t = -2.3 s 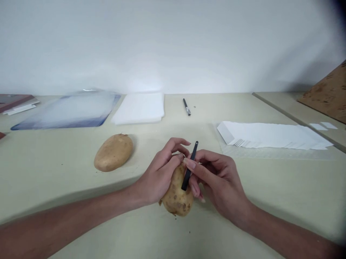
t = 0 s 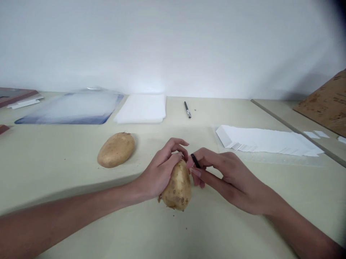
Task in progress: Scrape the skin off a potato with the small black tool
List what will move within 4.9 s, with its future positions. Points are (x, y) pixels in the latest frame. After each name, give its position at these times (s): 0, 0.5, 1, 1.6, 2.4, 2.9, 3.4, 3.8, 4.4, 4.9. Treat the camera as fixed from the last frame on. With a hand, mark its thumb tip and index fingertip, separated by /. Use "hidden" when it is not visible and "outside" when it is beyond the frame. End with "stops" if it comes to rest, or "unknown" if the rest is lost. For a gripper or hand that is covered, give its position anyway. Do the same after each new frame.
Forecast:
partly scraped potato: (176, 186) (176, 187) (176, 187) (176, 187) (176, 186) (174, 188) (174, 196) stops
small flat black scraping tool: (196, 163) (202, 164) (200, 169) (202, 169) (220, 147) (222, 146) (217, 156) (192, 164) (200, 159) (196, 164)
left hand: (182, 152)/(189, 147) (180, 152)/(189, 147) (181, 152)/(189, 147) (181, 153)/(190, 147) (183, 152)/(189, 147) (181, 157)/(188, 153) (185, 159)/(191, 157) (187, 159)/(192, 162) (191, 154)/(195, 158) outside/(197, 177)
right hand: (195, 172)/(195, 177) (183, 190)/(185, 178) (178, 188)/(189, 186) (182, 193)/(184, 182) (202, 153)/(203, 157) (214, 137)/(205, 151) (206, 164)/(212, 161) (184, 170)/(191, 162) (193, 157)/(200, 158) (191, 161)/(194, 163)

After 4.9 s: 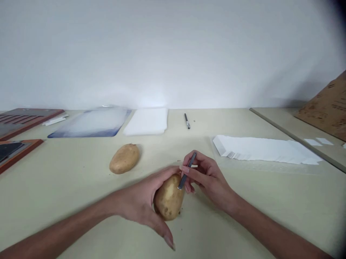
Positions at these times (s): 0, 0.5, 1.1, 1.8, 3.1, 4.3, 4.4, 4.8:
small flat black scraping tool: (187, 170) (191, 167) (190, 173) (182, 179) (179, 180) (179, 180) (180, 181) (182, 181)
left hand: (175, 253)/(189, 182) (160, 213)/(199, 184) (178, 213)/(188, 182) (172, 206)/(184, 196) (174, 206)/(185, 193) (175, 205)/(184, 192) (175, 205)/(180, 196) (175, 206)/(183, 193)
right hand: (183, 168)/(187, 169) (184, 172)/(188, 170) (181, 183)/(185, 177) (174, 190)/(176, 188) (172, 192)/(174, 193) (171, 188)/(175, 193) (172, 192)/(174, 194) (174, 191)/(177, 194)

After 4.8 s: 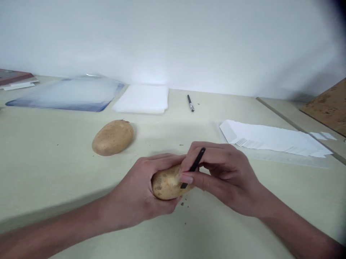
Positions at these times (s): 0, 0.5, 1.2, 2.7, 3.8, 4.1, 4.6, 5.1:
small flat black scraping tool: (194, 168) (193, 164) (196, 172) (194, 170) (191, 176) (192, 174) (200, 159) (192, 156)
left hand: (178, 197)/(190, 182) (177, 197)/(191, 179) (178, 196)/(195, 171) (179, 198)/(183, 187) (180, 193)/(193, 168) (180, 193)/(182, 182) (178, 197)/(195, 166) (176, 196)/(187, 180)
right hand: (182, 180)/(188, 184) (181, 173)/(184, 177) (182, 186)/(188, 188) (182, 180)/(189, 188) (181, 183)/(186, 191) (181, 181)/(187, 192) (187, 167)/(193, 173) (179, 168)/(185, 169)

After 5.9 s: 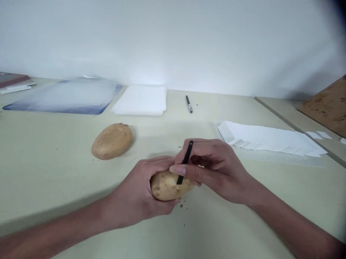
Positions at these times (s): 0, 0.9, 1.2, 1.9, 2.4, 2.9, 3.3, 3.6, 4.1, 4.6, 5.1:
small flat black scraping tool: (185, 163) (176, 159) (176, 160) (175, 162) (180, 164) (179, 162) (179, 161) (182, 164) (190, 149) (184, 156) (180, 156)
left hand: (173, 198)/(189, 182) (172, 195)/(195, 184) (175, 195)/(195, 184) (173, 200)/(185, 187) (173, 203)/(192, 188) (171, 204)/(196, 187) (170, 202)/(193, 186) (172, 203)/(195, 185) (176, 206)/(192, 175) (177, 203)/(191, 179) (177, 202)/(187, 182)
right hand: (175, 178)/(177, 176) (167, 171)/(172, 175) (168, 175)/(174, 177) (164, 174)/(179, 179) (172, 182)/(179, 183) (171, 179)/(182, 181) (170, 178)/(183, 180) (173, 179)/(182, 181) (187, 153)/(178, 151) (179, 162)/(179, 165) (174, 163)/(180, 170)

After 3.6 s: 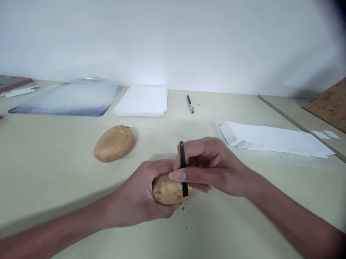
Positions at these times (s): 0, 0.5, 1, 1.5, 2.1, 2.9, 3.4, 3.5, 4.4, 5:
small flat black scraping tool: (183, 168) (192, 153) (185, 160) (181, 160) (179, 162) (180, 159) (179, 161) (178, 163) (180, 159) (185, 153)
left hand: (174, 206)/(197, 188) (178, 209)/(194, 178) (179, 206)/(193, 182) (179, 205)/(189, 185) (177, 205)/(191, 185) (178, 204)/(190, 185) (177, 204)/(191, 185) (177, 205)/(187, 189) (180, 204)/(187, 187) (182, 203)/(188, 183)
right hand: (174, 184)/(183, 186) (188, 157)/(179, 155) (180, 166)/(181, 169) (176, 167)/(182, 174) (173, 173)/(182, 176) (172, 166)/(179, 174) (171, 171)/(179, 174) (172, 175)/(178, 177) (174, 170)/(180, 175) (180, 162)/(182, 161)

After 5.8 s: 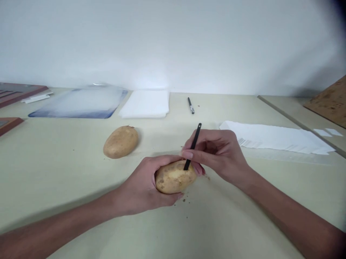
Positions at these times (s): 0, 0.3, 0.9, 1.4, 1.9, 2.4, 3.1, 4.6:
small flat black scraping tool: (192, 147) (184, 152) (182, 155) (180, 157) (181, 154) (179, 154) (179, 154) (177, 157)
left hand: (184, 195)/(193, 168) (182, 194)/(189, 178) (181, 194)/(192, 178) (180, 195)/(188, 184) (181, 194)/(187, 181) (181, 193)/(185, 179) (182, 195)/(185, 180) (181, 195)/(185, 184)
right hand: (183, 159)/(188, 156) (175, 164)/(181, 167) (174, 169)/(180, 171) (174, 173)/(179, 172) (173, 166)/(185, 172) (170, 167)/(186, 172) (170, 167)/(189, 174) (170, 172)/(186, 176)

